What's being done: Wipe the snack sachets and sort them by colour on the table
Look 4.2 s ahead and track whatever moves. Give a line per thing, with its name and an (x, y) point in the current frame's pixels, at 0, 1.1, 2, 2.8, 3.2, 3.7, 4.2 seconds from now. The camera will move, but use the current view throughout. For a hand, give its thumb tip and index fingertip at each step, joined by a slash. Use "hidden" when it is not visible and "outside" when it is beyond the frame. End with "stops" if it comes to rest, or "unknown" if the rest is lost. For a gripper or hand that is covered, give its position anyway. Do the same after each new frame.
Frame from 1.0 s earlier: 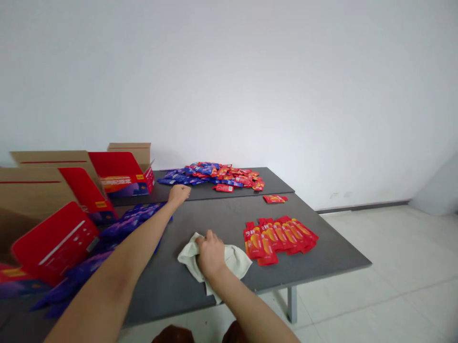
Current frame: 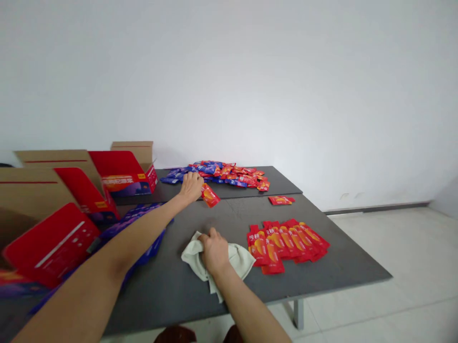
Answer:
white cloth: (217, 261) (208, 265) (210, 257) (201, 249) (210, 260) (203, 285) (206, 278)
red snack sachet: (210, 196) (184, 249) (186, 240) (181, 257) (172, 250) (175, 262) (177, 275)
left hand: (201, 185)/(202, 183) (198, 286)/(196, 265) (188, 285)/(196, 278) (190, 275)/(185, 264) (186, 256)/(178, 247) (178, 272)/(183, 267) (177, 273)/(184, 263)
right hand: (205, 241)/(200, 239) (200, 247)/(188, 238) (194, 245)/(190, 243) (202, 228)/(197, 215) (208, 236)/(198, 217) (184, 263)/(179, 258) (195, 249)/(194, 247)

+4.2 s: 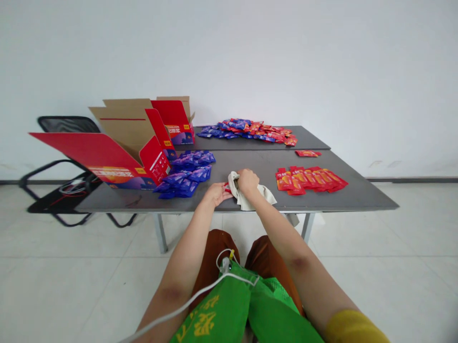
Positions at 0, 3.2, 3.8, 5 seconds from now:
white cloth: (247, 193) hidden (251, 203) (240, 187)
red snack sachet: (227, 191) (285, 178) stops
left hand: (228, 188)/(232, 183) (272, 183)/(285, 185) (228, 155)/(231, 156) (235, 135)/(233, 137)

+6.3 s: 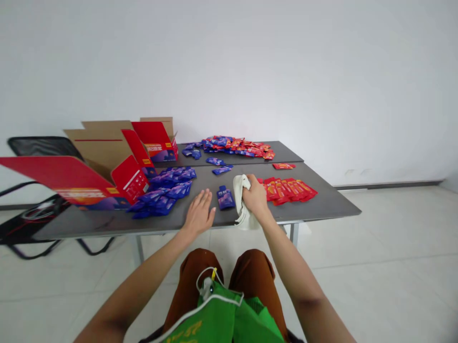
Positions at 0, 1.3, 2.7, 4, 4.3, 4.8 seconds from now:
white cloth: (243, 202) (230, 211) (232, 209) (231, 209) (230, 217) (238, 206)
blue snack sachet: (225, 198) (208, 209) (212, 195) (208, 206) (216, 196) (210, 200)
left hand: (215, 210)/(215, 194) (211, 216)/(213, 220) (207, 202)/(207, 202) (203, 202)/(207, 205) (204, 202)/(207, 205) (200, 200)/(206, 203)
right hand: (246, 186)/(244, 178) (214, 201)/(214, 198) (229, 197)/(222, 185) (218, 199)/(215, 195) (214, 211)/(208, 204) (228, 189)/(228, 191)

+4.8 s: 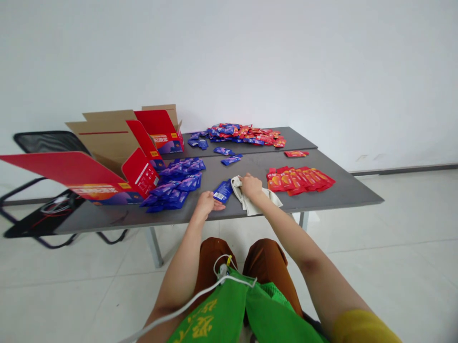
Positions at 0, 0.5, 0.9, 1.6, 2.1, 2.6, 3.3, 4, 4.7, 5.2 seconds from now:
white cloth: (252, 197) (245, 204) (244, 212) (240, 211) (239, 210) (240, 208) (241, 215) (242, 200) (233, 210) (253, 196)
blue snack sachet: (223, 191) (237, 177) (252, 161) (173, 192) (169, 191) hidden hidden hidden hidden hidden
blue snack sachet: (231, 160) (231, 160) (231, 160) (231, 160) (231, 160) (233, 157) (226, 174) (217, 195) (224, 186) (215, 189)
right hand: (241, 180)/(241, 181) (238, 189)/(235, 187) (231, 192)/(230, 194) (232, 192)/(230, 187) (234, 193)/(230, 187) (236, 196)/(232, 189) (237, 195)/(232, 188) (232, 188)/(228, 185) (220, 199)/(218, 197) (246, 181)/(242, 176)

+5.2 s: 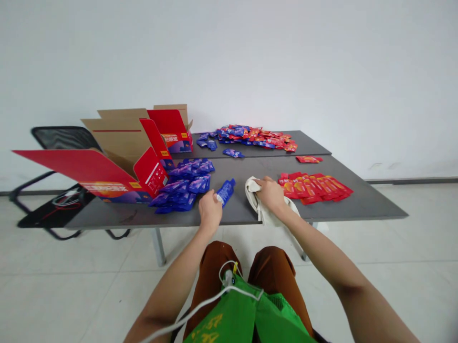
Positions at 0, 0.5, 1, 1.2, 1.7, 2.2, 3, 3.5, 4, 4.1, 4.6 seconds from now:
white cloth: (265, 202) (255, 215) (256, 215) (258, 209) (259, 207) (256, 201) (259, 201) (258, 200) (271, 204) (268, 204) (267, 205)
blue snack sachet: (225, 192) (244, 191) (244, 192) (246, 185) (248, 184) (239, 192) (237, 195) (237, 196) (247, 187) (246, 186) (203, 179)
left hand: (221, 196)/(218, 189) (243, 221)/(241, 210) (240, 217)/(237, 210) (240, 215)/(238, 208) (249, 221)/(243, 207) (245, 203)/(242, 194) (244, 205)/(241, 197) (244, 206)/(241, 197) (248, 190)/(234, 182) (249, 193)/(236, 179) (204, 178)/(194, 177)
right hand: (258, 187)/(254, 181) (241, 204)/(238, 201) (242, 205)/(240, 203) (242, 200)/(240, 199) (244, 197)/(243, 198) (248, 191)/(248, 194) (247, 186)/(246, 188) (247, 186)/(245, 185) (264, 186)/(262, 183) (261, 187)/(260, 183) (260, 188)/(259, 183)

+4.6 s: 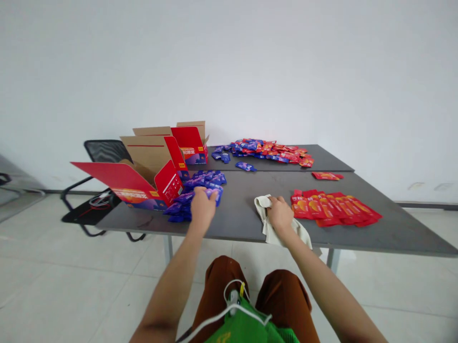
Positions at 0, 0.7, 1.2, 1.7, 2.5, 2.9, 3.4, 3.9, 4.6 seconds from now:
white cloth: (278, 224) (283, 233) (280, 231) (279, 232) (282, 230) (270, 223) (268, 213) (266, 209) (267, 204)
blue snack sachet: (245, 167) (245, 167) (245, 167) (249, 167) (256, 205) (256, 196) (250, 211) stops
left hand: (215, 192)/(206, 190) (181, 183)/(177, 180) (225, 167)/(226, 169) (249, 168)/(250, 162) (247, 222)/(252, 210) (250, 227)/(253, 223) (249, 226)/(252, 225) (245, 226)/(251, 218) (246, 227)/(249, 221)
right hand: (271, 205)/(270, 200) (272, 207)/(274, 204) (274, 210)/(272, 207) (275, 214)/(269, 207) (273, 208)/(270, 199) (256, 208)/(252, 202) (256, 204)/(252, 199) (254, 198)/(252, 195) (260, 191)/(258, 190)

